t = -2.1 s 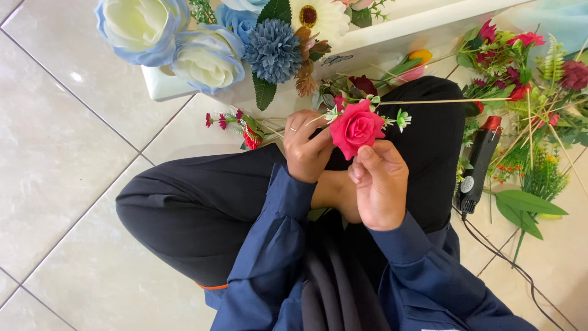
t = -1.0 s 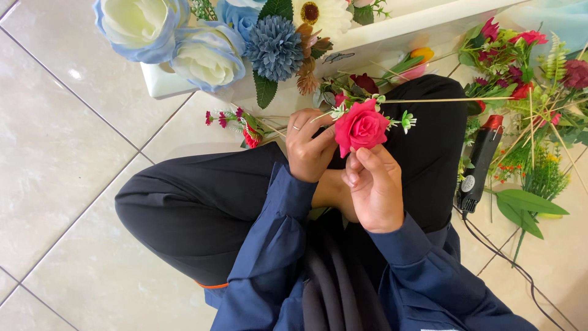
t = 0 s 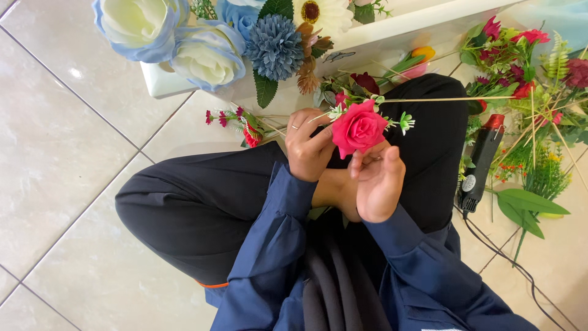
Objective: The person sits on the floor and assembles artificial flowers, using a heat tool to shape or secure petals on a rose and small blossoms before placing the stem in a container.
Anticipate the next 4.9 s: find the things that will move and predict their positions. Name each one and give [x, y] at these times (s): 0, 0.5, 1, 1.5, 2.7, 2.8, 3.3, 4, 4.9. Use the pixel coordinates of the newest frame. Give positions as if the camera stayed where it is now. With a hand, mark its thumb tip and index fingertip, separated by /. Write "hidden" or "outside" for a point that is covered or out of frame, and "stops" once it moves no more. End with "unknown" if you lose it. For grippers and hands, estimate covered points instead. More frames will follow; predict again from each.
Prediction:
right hand: [395, 152]/[362, 156] [373, 153]/[356, 151] [363, 153]/[355, 150] [375, 152]/[366, 150] [368, 153]/[360, 164] [365, 155]/[359, 167] [386, 153]/[363, 165] [368, 151]/[367, 152] [366, 153]/[360, 161]

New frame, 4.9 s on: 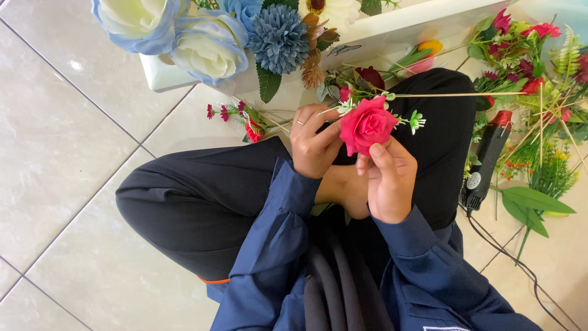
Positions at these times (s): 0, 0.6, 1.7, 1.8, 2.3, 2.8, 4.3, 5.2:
red-pink rose with green sprigs on a stick: [367, 126] [367, 126] [366, 132] [358, 130] [361, 144] [359, 136] [355, 127] [564, 167]
left hand: [346, 124]/[348, 127] [345, 125]/[347, 129] [342, 125]/[347, 133] [340, 124]/[343, 132] [348, 129]/[344, 133] [348, 128]/[341, 134] [347, 128]/[342, 129] [349, 114]/[353, 99]
right hand: [372, 150]/[366, 159] [393, 145]/[368, 145] [338, 158]/[371, 100] [325, 154]/[351, 109] [325, 165]/[346, 133] [333, 158]/[343, 121] [342, 151]/[350, 103] [420, 89]/[412, 82]

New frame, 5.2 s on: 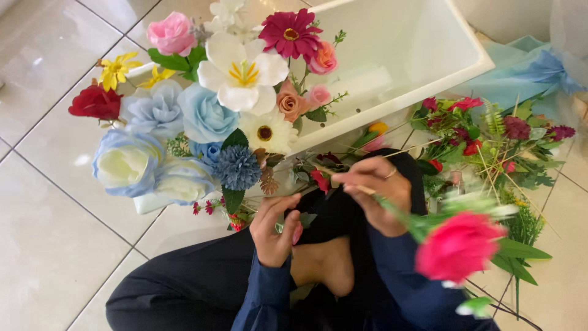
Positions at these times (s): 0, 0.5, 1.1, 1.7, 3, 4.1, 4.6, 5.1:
red-pink rose with green sprigs on a stick: [457, 246] [443, 11] [446, 85] [424, 123] [389, 103] [362, 120] [358, 103] [340, 104]
left hand: [297, 211]/[298, 198] [277, 188]/[277, 172] [285, 189]/[290, 180] [290, 198]/[292, 204] [281, 182]/[284, 175] [294, 174]/[296, 185] [289, 183]/[293, 179] [290, 184]/[293, 183]
right hand: [342, 191]/[337, 184] [357, 60]/[354, 61] [363, 101]/[355, 100] [341, 127]/[327, 125] [322, 116]/[318, 116] [326, 124]/[334, 119] [331, 115]/[332, 111] [337, 103]/[333, 96]

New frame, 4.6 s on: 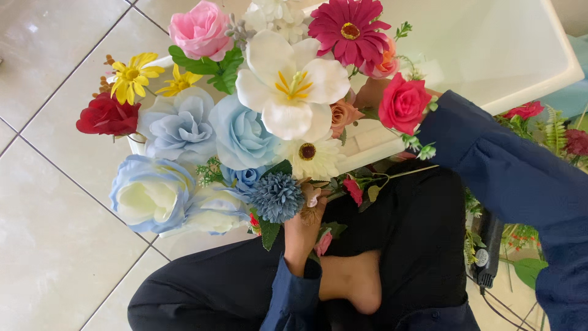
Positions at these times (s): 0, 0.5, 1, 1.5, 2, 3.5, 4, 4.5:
red-pink rose with green sprigs on a stick: [403, 104] [388, 110] [391, 124] [391, 124] [391, 124] [391, 124] hidden hidden
pink rose with white blossom on a stick: [353, 190] [353, 190] [353, 190] [353, 190] [398, 209] [357, 268] [350, 265] [359, 276]
left hand: [323, 201]/[327, 196] [325, 204]/[327, 201] [318, 214]/[320, 207] [327, 223]/[323, 215] [305, 226]/[309, 218] [348, 265]/[349, 264] [341, 267]/[344, 261] [343, 261]/[350, 262]
right hand: [369, 115]/[370, 109] [386, 110]/[380, 100] [391, 131]/[374, 111] [389, 217]/[386, 213] [402, 209]/[408, 207] [376, 308]/[378, 299] [373, 292]/[373, 282] [361, 307]/[366, 284]

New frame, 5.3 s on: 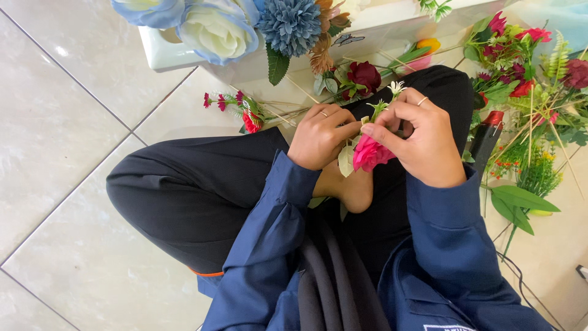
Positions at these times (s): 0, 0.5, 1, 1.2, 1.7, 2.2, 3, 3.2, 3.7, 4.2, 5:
pink rose with white blossom on a stick: [371, 151] [370, 144] [362, 144] [363, 145] [360, 127] stops
left hand: [359, 127]/[358, 133] [354, 126]/[358, 127] [350, 126]/[354, 131] [351, 127]/[357, 131] [342, 120]/[345, 121] [347, 123]/[345, 129] [351, 126]/[349, 126] [350, 123]/[352, 118] [347, 124]/[349, 124] [349, 130]/[348, 126] [352, 122]/[350, 124]
right hand: [364, 131]/[376, 132] [396, 122]/[403, 121] [392, 133]/[387, 130] [386, 134]/[383, 132] [352, 154]/[382, 111] [348, 155]/[374, 108] [347, 152]/[375, 108] [347, 160]/[388, 106] [339, 162]/[371, 102] [337, 157]/[371, 115] [342, 149]/[354, 124]

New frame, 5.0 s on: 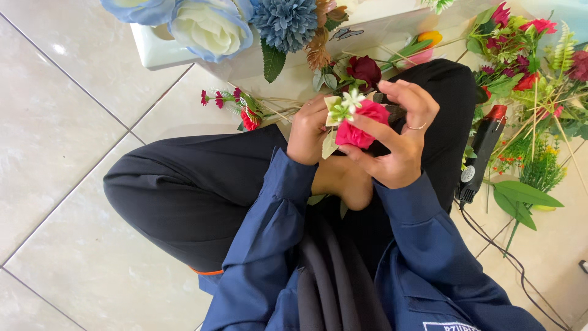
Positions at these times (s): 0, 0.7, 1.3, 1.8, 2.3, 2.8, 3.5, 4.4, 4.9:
pink rose with white blossom on a stick: [362, 124] [373, 130] [371, 133] [370, 136] [373, 127] [339, 117] [331, 117] stops
left hand: [350, 118]/[348, 120] [346, 120]/[348, 128] [349, 120]/[350, 126] [349, 121]/[347, 128] [348, 123]/[344, 129] [343, 122]/[343, 109] [341, 121]/[339, 109] [333, 118]/[330, 108] [332, 117]/[328, 109]
right hand: [340, 146]/[352, 120] [346, 134]/[358, 127] [366, 156]/[394, 135] [358, 132]/[372, 130] [362, 129]/[358, 119] [441, 114]/[441, 107] [337, 127]/[347, 99] [340, 130]/[339, 98] [339, 125]/[343, 102]

